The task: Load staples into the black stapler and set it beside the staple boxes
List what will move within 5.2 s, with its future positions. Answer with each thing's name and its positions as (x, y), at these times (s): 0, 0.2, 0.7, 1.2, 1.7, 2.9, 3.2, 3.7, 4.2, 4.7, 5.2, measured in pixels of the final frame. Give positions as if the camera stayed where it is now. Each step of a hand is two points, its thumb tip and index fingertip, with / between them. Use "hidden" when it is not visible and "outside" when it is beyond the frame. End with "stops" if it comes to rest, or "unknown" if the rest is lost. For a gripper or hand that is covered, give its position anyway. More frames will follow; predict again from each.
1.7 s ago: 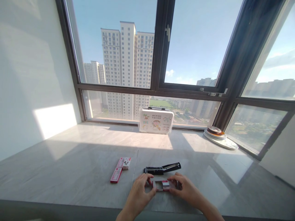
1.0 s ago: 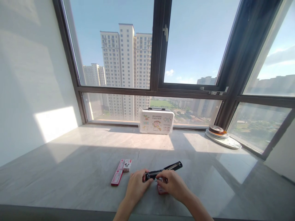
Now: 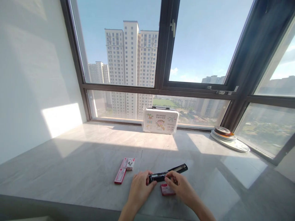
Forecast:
black stapler: (167, 174) (168, 176) (159, 176) (177, 178) (171, 184) (168, 183) stops
pink staple box: (167, 190) (167, 190) (167, 190) (171, 194) (161, 190) (161, 195) (161, 196) (161, 196) hidden hidden hidden
pink staple box: (120, 176) (120, 176) (120, 176) (120, 176) (120, 176) (161, 187) (160, 186) (160, 186) hidden hidden hidden
pink staple box: (124, 163) (124, 163) (124, 163) (124, 163) (124, 163) (124, 163) (124, 163) (135, 184) (162, 186) stops
left hand: (155, 182)/(153, 178) (155, 183)/(154, 178) (155, 183)/(153, 179) (161, 199)/(177, 190) (160, 202)/(161, 178) (162, 200)/(163, 178) (150, 176)/(151, 163) (134, 195)/(133, 188) (164, 200)/(165, 178) (169, 207)/(165, 176) (132, 159)/(131, 164)
right hand: (167, 180)/(167, 182) (181, 174)/(179, 177) (158, 177)/(162, 174) (173, 174)/(178, 180) (173, 183)/(168, 179) (169, 185)/(167, 178) (169, 185)/(167, 178) (168, 184)/(167, 179) (168, 185)/(167, 181) (168, 185)/(166, 182) (165, 205)/(170, 181)

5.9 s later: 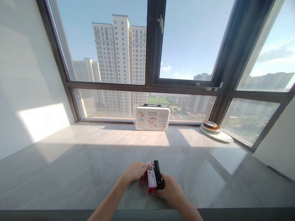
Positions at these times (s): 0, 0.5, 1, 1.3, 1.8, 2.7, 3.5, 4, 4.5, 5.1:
black stapler: (159, 175) (199, 171) stops
pink staple box: (152, 179) (194, 175) stops
small white printed box: (150, 167) (188, 164) stops
left hand: (152, 164)/(147, 180) (190, 170)/(186, 172) (168, 157)/(170, 163) (143, 166)/(145, 159) unknown
right hand: (155, 193)/(155, 180) (198, 187)/(194, 179) (208, 192)/(213, 194) (181, 191)/(184, 200) (158, 178)/(159, 166) unknown

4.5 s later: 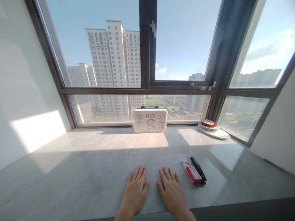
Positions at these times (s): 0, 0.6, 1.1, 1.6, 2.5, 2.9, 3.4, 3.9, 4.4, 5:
black stapler: (198, 170) (198, 170) (198, 170) (198, 170) (156, 173) (161, 178) (162, 178) (162, 179) (161, 179) (167, 182)
pink staple box: hidden hidden hidden hidden hidden hidden (129, 171) (131, 165) stops
pink staple box: (194, 173) (194, 173) (194, 173) (194, 173) (141, 174) (130, 168) (120, 180) (121, 182) (122, 183) (118, 184)
small white printed box: (187, 162) (187, 162) (187, 162) (187, 162) (145, 163) (153, 158) stops

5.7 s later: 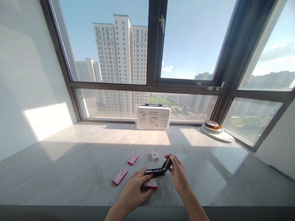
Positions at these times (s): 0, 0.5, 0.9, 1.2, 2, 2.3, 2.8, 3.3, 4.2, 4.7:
black stapler: (160, 169) (162, 171) (162, 171) (162, 171) (162, 171) (162, 171) (163, 173) (154, 169) (150, 169) (150, 170)
pink staple box: (151, 184) (151, 184) (158, 184) (150, 183) (144, 183) (151, 183) (155, 181) (156, 182) (124, 178) (131, 173)
pink staple box: (120, 176) (120, 176) (120, 176) (120, 176) (120, 176) (120, 176) (120, 176) (120, 176) (120, 175) (127, 171)
left hand: (150, 192)/(153, 175) (150, 191)/(150, 183) (146, 189)/(147, 181) (146, 189)/(148, 180) (142, 189)/(145, 181) (140, 179)/(139, 180) (148, 178)/(149, 179) (149, 178)/(150, 177) (125, 181)/(121, 180) (131, 175)/(132, 163)
right hand: (171, 157)/(166, 157) (158, 179)/(159, 185) (166, 174)/(165, 176) (150, 170)/(149, 171) (149, 184)/(147, 185) (159, 181)/(161, 185) (169, 183)/(174, 189) (153, 165)/(156, 164) (148, 171)/(151, 167) (148, 172)/(152, 167)

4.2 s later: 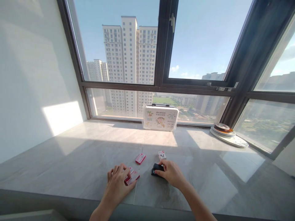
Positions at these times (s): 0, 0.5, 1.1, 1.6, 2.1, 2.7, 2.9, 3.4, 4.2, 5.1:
black stapler: (158, 170) (158, 171) (176, 182) (165, 170) (136, 167) stops
pink staple box: (133, 177) (139, 173) hidden hidden hidden (128, 173) stops
pink staple box: (140, 158) (140, 158) (146, 158) (150, 158) (139, 159) (124, 160) stops
pink staple box: (129, 174) (135, 170) hidden hidden hidden (121, 172) stops
small white printed box: (162, 155) (162, 155) (162, 155) (156, 160) (131, 159) stops
left hand: (134, 180)/(130, 179) (140, 174)/(141, 163) (163, 168)/(162, 155) (157, 169)/(159, 162) (129, 168)/(133, 162) (149, 175)/(154, 165) (162, 173)/(163, 162) (161, 173)/(161, 162) unknown
right hand: (156, 172)/(160, 168) (157, 173)/(160, 168) (172, 174)/(174, 176) (165, 164)/(163, 166) (135, 162)/(132, 162) (169, 165)/(167, 160) (172, 174)/(171, 162) (167, 177)/(167, 165) (167, 177)/(168, 166) unknown

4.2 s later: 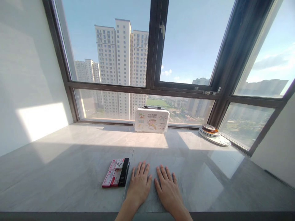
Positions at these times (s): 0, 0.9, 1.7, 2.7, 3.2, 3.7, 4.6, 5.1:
black stapler: (124, 172) (124, 172) (124, 172) (124, 172) (124, 172) (138, 170) (159, 169) (159, 170)
pink staple box: (116, 178) (116, 178) (116, 178) (116, 178) (116, 178) (116, 178) (116, 178) (122, 182)

